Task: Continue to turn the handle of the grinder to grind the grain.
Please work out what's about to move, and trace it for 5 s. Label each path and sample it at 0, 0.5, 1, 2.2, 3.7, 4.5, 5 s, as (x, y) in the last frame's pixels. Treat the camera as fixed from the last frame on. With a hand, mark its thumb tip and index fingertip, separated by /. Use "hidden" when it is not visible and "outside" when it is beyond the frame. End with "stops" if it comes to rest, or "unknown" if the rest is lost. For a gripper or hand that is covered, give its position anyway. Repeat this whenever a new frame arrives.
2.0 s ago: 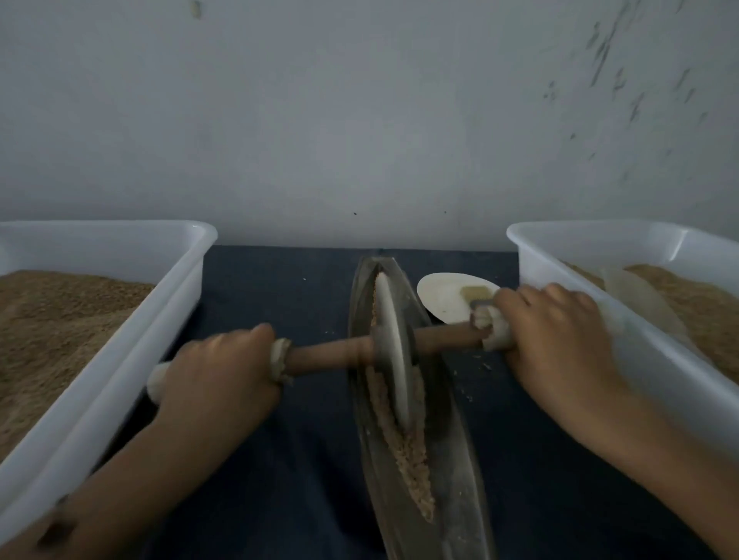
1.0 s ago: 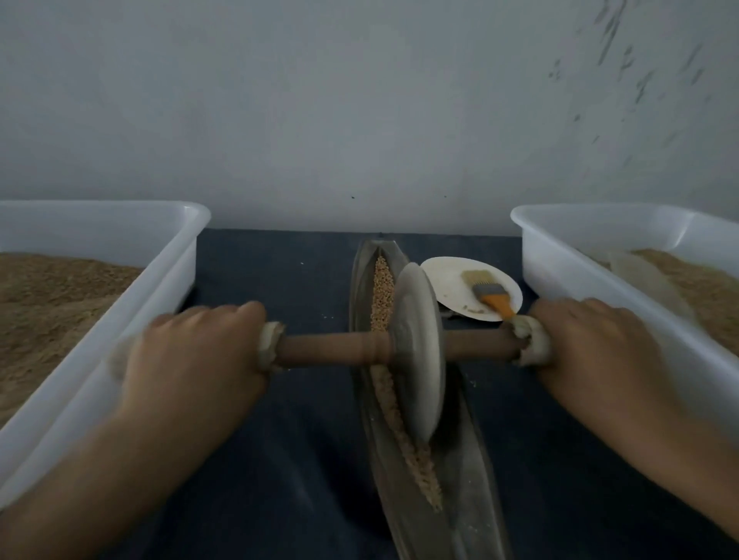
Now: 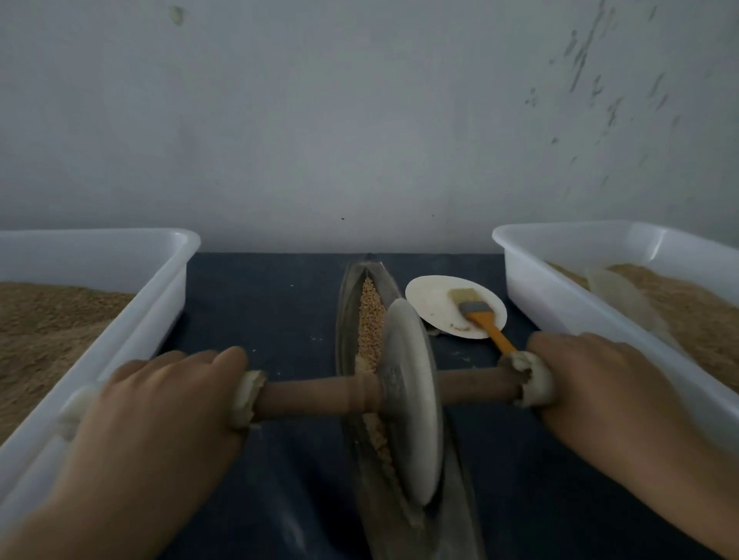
metal grinding wheel with wooden handle: (410, 395) (369, 304) (419, 395) (388, 345) (388, 346) (385, 315) (419, 403)
left hand: (256, 381)/(251, 370) (256, 322)/(248, 323) (223, 432)/(221, 420) (264, 349)/(252, 353) (269, 373)/(261, 356) (266, 330)/(268, 310) (216, 459)/(226, 425)
right hand: (534, 408)/(535, 381) (481, 292)/(476, 281) (552, 418)/(550, 400) (504, 333)/(499, 329) (504, 361)/(495, 338) (491, 308)/(487, 308) (550, 408)/(554, 395)

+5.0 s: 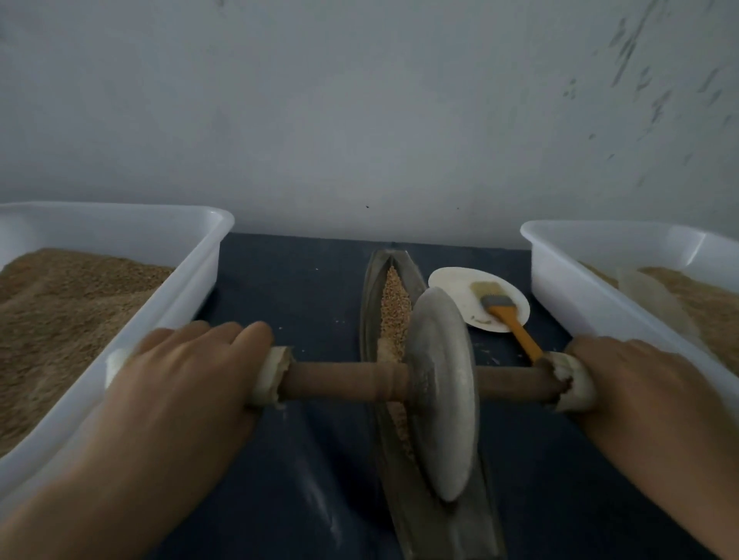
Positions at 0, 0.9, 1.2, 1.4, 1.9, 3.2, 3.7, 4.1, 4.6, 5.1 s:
metal grinding wheel with wooden handle: (440, 387) (427, 383) (414, 356) (401, 301) (421, 354) (419, 368) (415, 290) (420, 384) (400, 277) (425, 378)
left hand: (246, 423)/(259, 391) (230, 458)/(242, 412) (253, 375)/(260, 372) (278, 303)/(279, 299) (260, 373)/(267, 357) (283, 414)/(302, 377) (324, 287)/(330, 269) (275, 438)/(286, 408) (316, 278)/(315, 268) (280, 430)/(286, 396)
right hand: (570, 403)/(575, 390) (582, 392)/(576, 367) (561, 378)/(555, 358) (515, 302)/(517, 297) (561, 390)/(553, 369) (550, 399)/(546, 374) (503, 301)/(501, 298) (574, 397)/(553, 365) (504, 271)/(496, 263) (585, 404)/(571, 380)

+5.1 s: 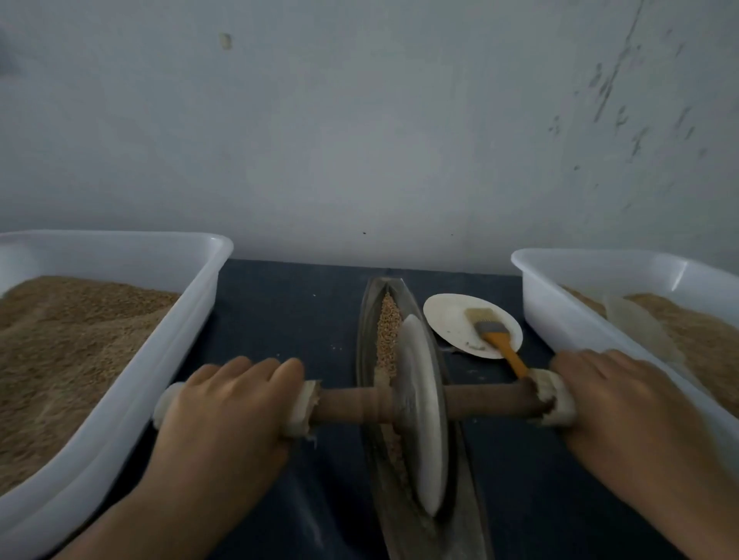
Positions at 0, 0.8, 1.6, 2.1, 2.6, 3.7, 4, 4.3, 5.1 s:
metal grinding wheel with wooden handle: (420, 406) (410, 354) (397, 317) (431, 415) (394, 324) (392, 328) (424, 387) (424, 402) (418, 407)
left hand: (277, 460)/(284, 425) (313, 355)/(309, 341) (297, 323)/(297, 311) (247, 462)/(264, 430) (288, 334)/(289, 325) (312, 331)/(310, 327) (302, 419)/(311, 394) (287, 436)/(303, 408) (287, 425)/(279, 420)
right hand: (577, 432)/(562, 407) (522, 360)/(520, 355) (502, 308)/(502, 310) (585, 434)/(589, 419) (502, 309)/(508, 311) (475, 328)/(473, 319) (499, 417)/(497, 385) (524, 443)/(522, 411) (530, 424)/(526, 390)

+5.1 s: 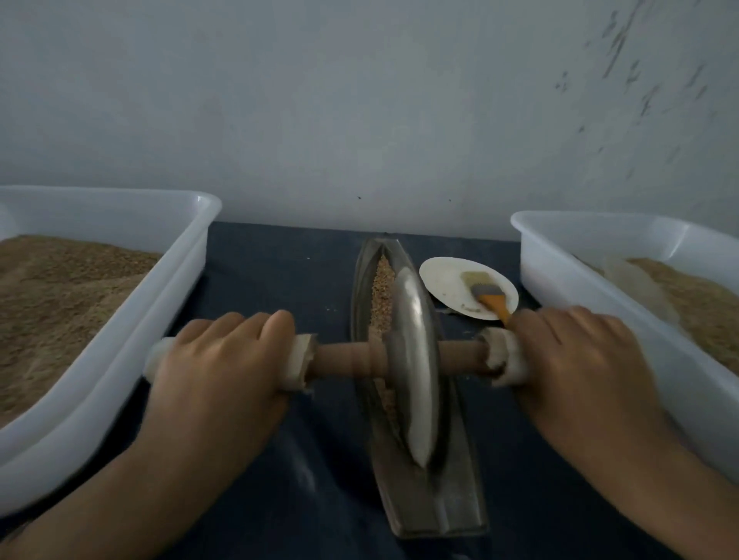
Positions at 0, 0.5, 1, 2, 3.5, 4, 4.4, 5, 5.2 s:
metal grinding wheel with wooden handle: (412, 361) (397, 290) (407, 347) (409, 341) (430, 362) (401, 289) (423, 380) (404, 290) (419, 347)
left hand: (280, 379)/(272, 373) (293, 290)/(291, 285) (276, 357)/(269, 352) (256, 368)/(258, 350) (248, 381)/(266, 362) (288, 286)/(288, 272) (238, 433)/(245, 399) (288, 284)/(289, 272) (275, 374)/(285, 338)
right hand: (523, 379)/(521, 346) (477, 292)/(477, 285) (515, 370)/(509, 336) (506, 354)/(499, 331) (509, 365)/(524, 364) (498, 285)/(496, 284) (573, 402)/(570, 377) (503, 287)/(496, 285) (526, 380)/(524, 360)

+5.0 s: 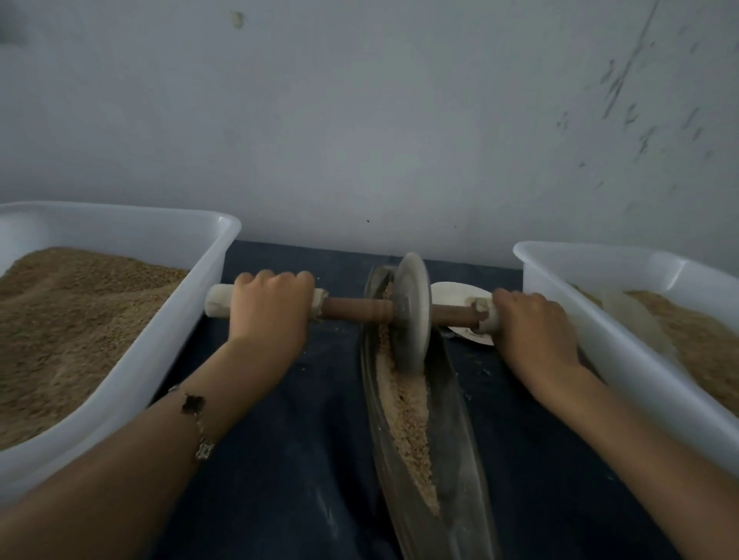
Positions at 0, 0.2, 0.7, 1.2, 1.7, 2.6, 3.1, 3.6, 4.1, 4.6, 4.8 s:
metal grinding wheel with wooden handle: (411, 313) (425, 368) (404, 335) (409, 325) (428, 371) (438, 402) (402, 288) (437, 398) (405, 313) (429, 385) (442, 403)
left hand: (302, 303)/(304, 292) (287, 390)/(300, 355) (317, 337)/(312, 329) (323, 326)/(321, 310) (282, 388)/(311, 359) (273, 422)/(302, 389) (310, 283)/(313, 275) (256, 417)/(283, 397) (299, 309)/(300, 301) (264, 396)/(265, 388) (272, 393)/(264, 376)
right hand: (505, 314)/(499, 311) (527, 405)/(525, 385) (478, 330)/(481, 322) (491, 342)/(490, 329) (517, 424)/(517, 398) (558, 464)/(553, 424) (493, 290)/(487, 284) (552, 446)/(550, 414) (506, 310)/(502, 311) (566, 426)/(568, 409) (572, 436)/(572, 426)

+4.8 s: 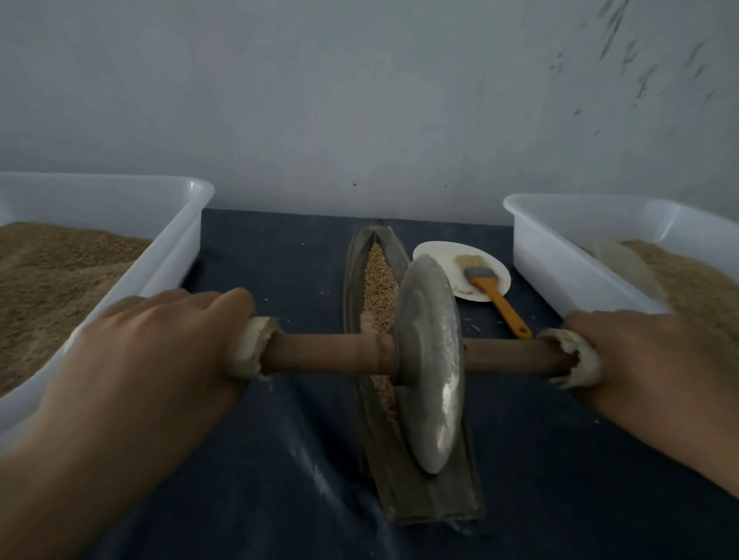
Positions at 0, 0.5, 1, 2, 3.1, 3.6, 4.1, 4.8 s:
metal grinding wheel with wooden handle: (427, 358) (394, 264) (417, 359) (432, 362) (409, 353) (390, 275) (410, 339) (397, 309)
left hand: (251, 357)/(240, 338) (285, 258)/(285, 247) (258, 391)/(257, 384) (244, 400)/(258, 375) (256, 386)/(266, 363) (291, 278)/(287, 266) (263, 370)/(268, 349) (296, 316)/(284, 306)
right hand: (560, 384)/(559, 374) (489, 267)/(492, 267) (549, 371)/(543, 347) (540, 392)/(546, 371) (553, 369)/(545, 346) (494, 270)/(485, 267) (538, 377)/(537, 351) (508, 324)/(503, 304)

